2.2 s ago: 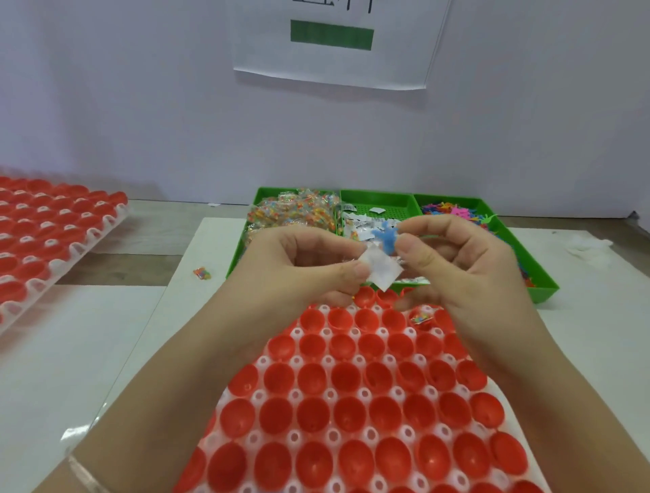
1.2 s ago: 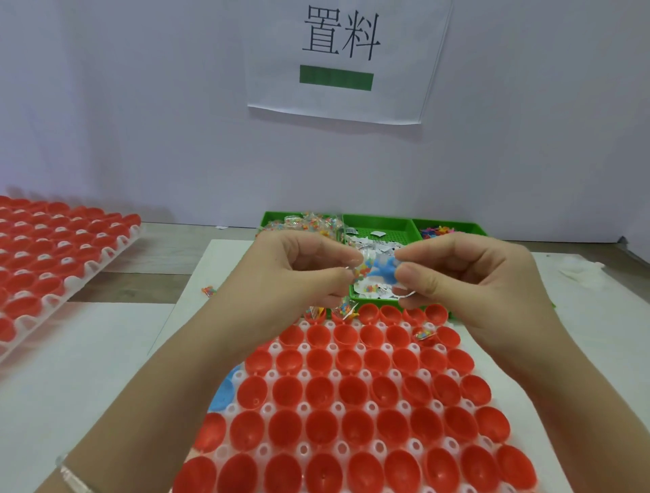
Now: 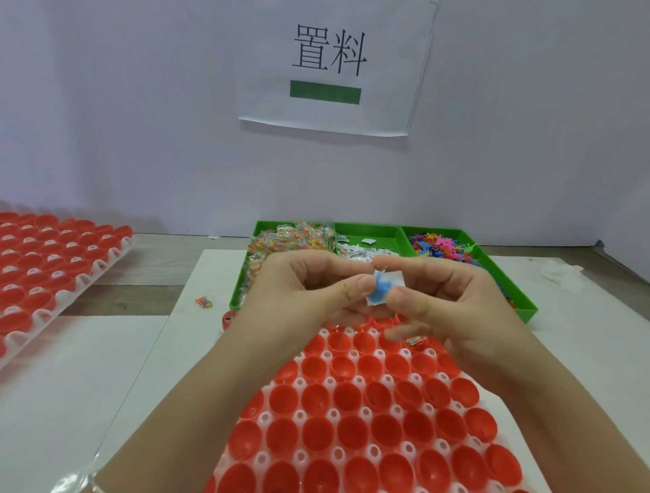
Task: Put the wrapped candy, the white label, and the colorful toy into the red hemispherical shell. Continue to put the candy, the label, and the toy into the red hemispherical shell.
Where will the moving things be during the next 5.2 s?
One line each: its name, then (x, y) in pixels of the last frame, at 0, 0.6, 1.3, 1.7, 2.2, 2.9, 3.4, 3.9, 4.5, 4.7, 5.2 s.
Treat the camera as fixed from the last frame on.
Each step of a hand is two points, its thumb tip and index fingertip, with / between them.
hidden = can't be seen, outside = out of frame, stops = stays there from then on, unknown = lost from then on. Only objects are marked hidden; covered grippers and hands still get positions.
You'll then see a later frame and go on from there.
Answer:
blue toy with white label and wrapped candy: (382, 288) (370, 298) (364, 307) (358, 309) (364, 315) stops
left hand: (376, 289)/(378, 277) (295, 232)/(308, 217) (394, 378)/(373, 335) (398, 408)/(376, 345) (396, 398)/(378, 344) (394, 374)/(377, 347) unknown
right hand: (390, 299)/(370, 265) (356, 301)/(352, 296) (355, 314)/(346, 298) (346, 312)/(340, 301) (358, 321)/(343, 302) (359, 318)/(357, 295) unknown

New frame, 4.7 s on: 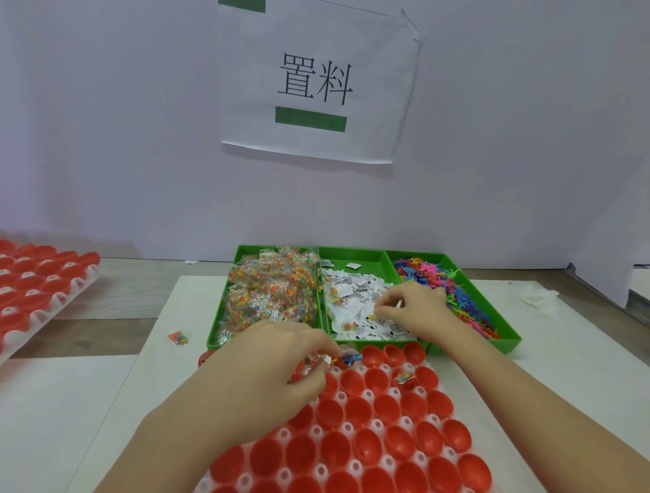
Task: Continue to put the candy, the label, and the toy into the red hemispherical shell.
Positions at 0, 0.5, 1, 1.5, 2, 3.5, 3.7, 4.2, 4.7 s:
yellow toy with white label and wrapped candy: hidden (381, 306) (329, 308) (381, 303) (349, 318) (294, 264) (309, 282) (318, 278) (322, 286)
left hand: (334, 352)/(354, 343) (336, 348)/(354, 339) (324, 297)/(344, 308) (324, 308)/(347, 300) (349, 306)/(364, 317) (289, 266)/(289, 262) (308, 286)/(297, 255) (318, 284)/(308, 264) (329, 297)/(315, 282)
right hand: (368, 306)/(375, 312) (373, 300)/(372, 303) (325, 318)/(317, 296) (378, 330)/(374, 288) (363, 330)/(355, 306) (311, 268)/(306, 253) (323, 270)/(309, 254) (316, 301)/(314, 261) (328, 289)/(318, 263)

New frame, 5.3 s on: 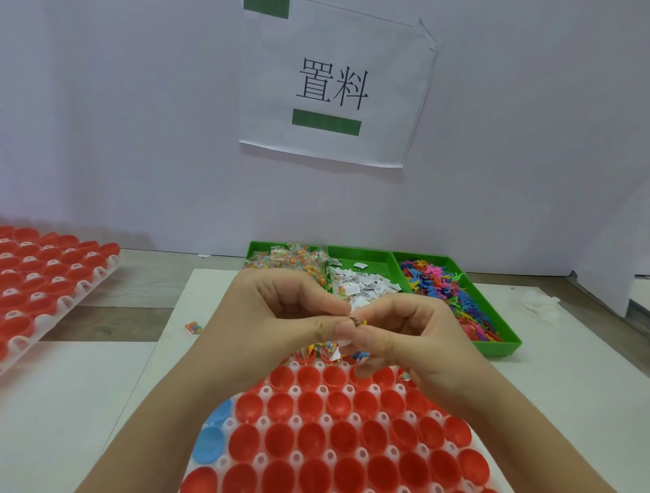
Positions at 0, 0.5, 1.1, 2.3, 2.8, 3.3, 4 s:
yellow toy with white label and wrapped candy: (355, 323) (368, 276) (374, 300) (379, 343) (381, 346) stops
left hand: (355, 330)/(350, 311) (362, 298)/(366, 271) (367, 304)/(363, 299) (405, 453)/(409, 433) (412, 440)/(422, 387) (405, 427)/(414, 381) (431, 457)/(444, 378)
right hand: (349, 340)/(343, 324) (367, 304)/(359, 288) (375, 322)/(383, 258) (378, 338)/(374, 330) (376, 346)/(366, 349) (377, 325)/(371, 307) (454, 314)/(455, 306)

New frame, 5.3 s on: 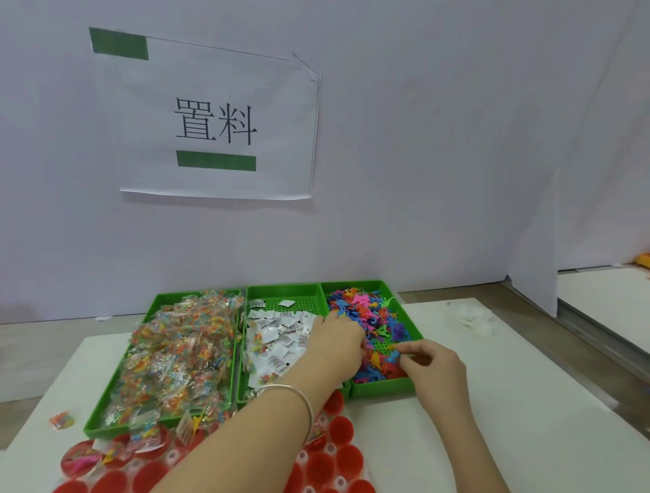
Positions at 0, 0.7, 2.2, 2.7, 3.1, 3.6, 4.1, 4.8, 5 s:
blue toy with white label and wrapped candy: (393, 356) hidden (332, 326) (303, 348) (312, 340) (313, 340) (323, 335) (318, 336) (312, 336)
left hand: (364, 343)/(364, 340) (375, 320)/(381, 318) (293, 329)/(296, 330) (301, 340)/(307, 330) (309, 340)/(317, 325) (270, 323)/(271, 305) (209, 359)/(206, 344) (196, 316)/(196, 317) (206, 320)/(205, 318)
right hand: (400, 358)/(395, 352) (371, 333)/(369, 325) (339, 327)/(338, 320) (314, 349)/(306, 333) (317, 346)/(312, 327) (322, 349)/(317, 335) (331, 339)/(326, 326) (327, 339)/(321, 329) (320, 342)/(314, 331)

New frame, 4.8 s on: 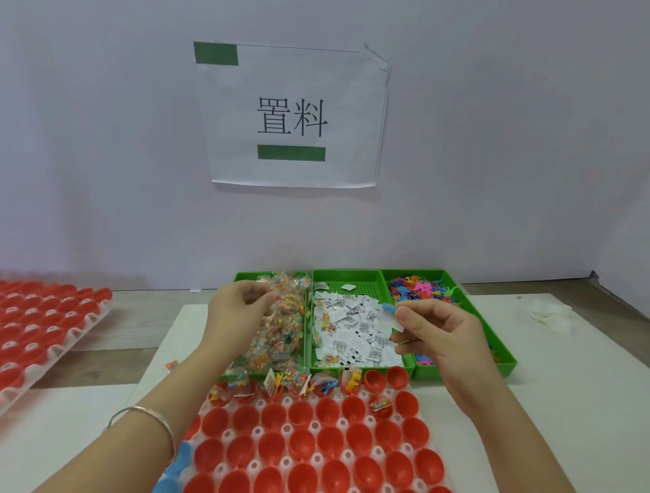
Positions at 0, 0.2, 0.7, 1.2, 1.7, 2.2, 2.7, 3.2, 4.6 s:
blue toy with white label and wrapped candy: (390, 312) (385, 311) (355, 332) (353, 329) (354, 320) (343, 334) (342, 349) (331, 341) (321, 354)
left hand: (274, 291)/(275, 292) (285, 293)/(284, 292) (350, 341)/(359, 324) (350, 362)/(350, 330) (349, 336)/(352, 319) (332, 353)/(343, 335) (334, 358)/(337, 349) (327, 350)/(331, 336) (318, 350)/(325, 342)
right hand: (399, 315)/(392, 306) (394, 316)/(386, 307) (365, 345)/(361, 319) (357, 334)/(357, 322) (354, 323)/(358, 317) (345, 354)/(339, 325) (324, 363)/(330, 353) (335, 349)/(331, 341) (323, 358)/(317, 349)

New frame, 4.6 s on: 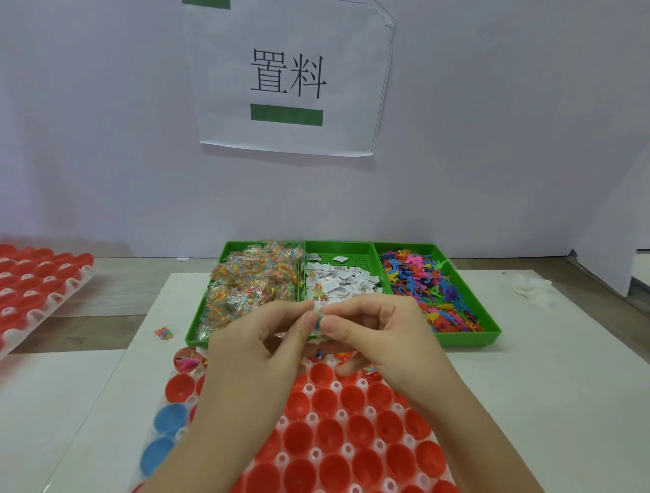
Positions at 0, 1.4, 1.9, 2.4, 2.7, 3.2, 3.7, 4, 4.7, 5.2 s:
blue toy with white label and wrapped candy: (319, 319) (388, 347) stops
small yellow toy: hidden hidden hidden hidden (454, 311) (459, 277) (388, 288) (364, 300) (384, 285) (383, 282)
white paper label: hidden hidden hidden hidden hidden hidden (368, 275) (358, 296) (377, 282) (377, 278)
left hand: (318, 314)/(326, 306) (220, 279)/(236, 254) (232, 274)/(243, 278) (316, 267)/(326, 260) (357, 300)/(364, 287) (348, 291)/(343, 297) (363, 269)/(369, 272) (360, 283)/(372, 286) (269, 289)/(258, 275) (234, 272)/(240, 267)
right hand: (322, 322)/(316, 314) (383, 348)/(373, 322) (414, 324)/(419, 313) (444, 310)/(437, 293) (450, 313)/(457, 298) (461, 280)/(464, 268) (394, 285)/(393, 277) (372, 295)/(365, 291) (391, 286)/(384, 276) (392, 281)/(386, 273)

